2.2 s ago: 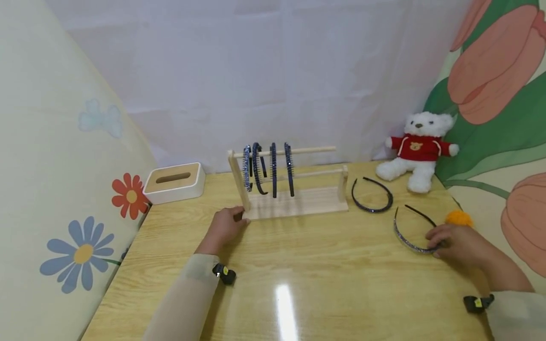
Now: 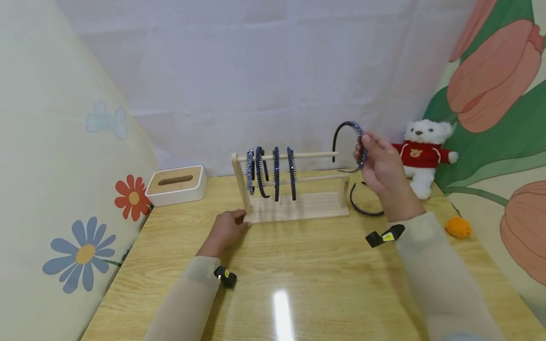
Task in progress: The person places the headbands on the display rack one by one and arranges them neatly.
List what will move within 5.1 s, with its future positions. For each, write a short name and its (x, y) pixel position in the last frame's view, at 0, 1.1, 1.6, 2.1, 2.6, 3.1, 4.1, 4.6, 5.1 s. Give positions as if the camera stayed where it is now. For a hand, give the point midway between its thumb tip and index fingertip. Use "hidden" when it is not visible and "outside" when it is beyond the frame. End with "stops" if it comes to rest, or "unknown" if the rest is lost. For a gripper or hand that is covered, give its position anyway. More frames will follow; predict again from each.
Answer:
blue rhinestone headband: (351, 145) (310, 167) stops
black headband: (367, 201) (367, 201) (367, 201) (367, 201) (367, 201) (367, 201) (369, 201) (374, 210) (383, 195)
right hand: (343, 136) (294, 160) (290, 161) (290, 161) (290, 163) (329, 189) (361, 216) (364, 221) (378, 190)

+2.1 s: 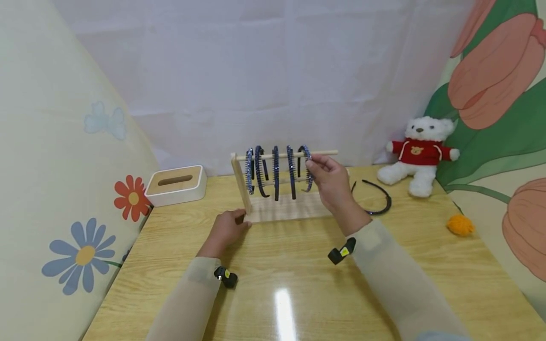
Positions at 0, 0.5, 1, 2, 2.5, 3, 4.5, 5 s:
black headband: (372, 199) (372, 199) (372, 199) (370, 200) (375, 210) (385, 195) (344, 153) (330, 163)
right hand: (289, 160) (290, 162) (329, 188) (362, 214) (365, 220) (379, 189) (335, 142) (315, 154)

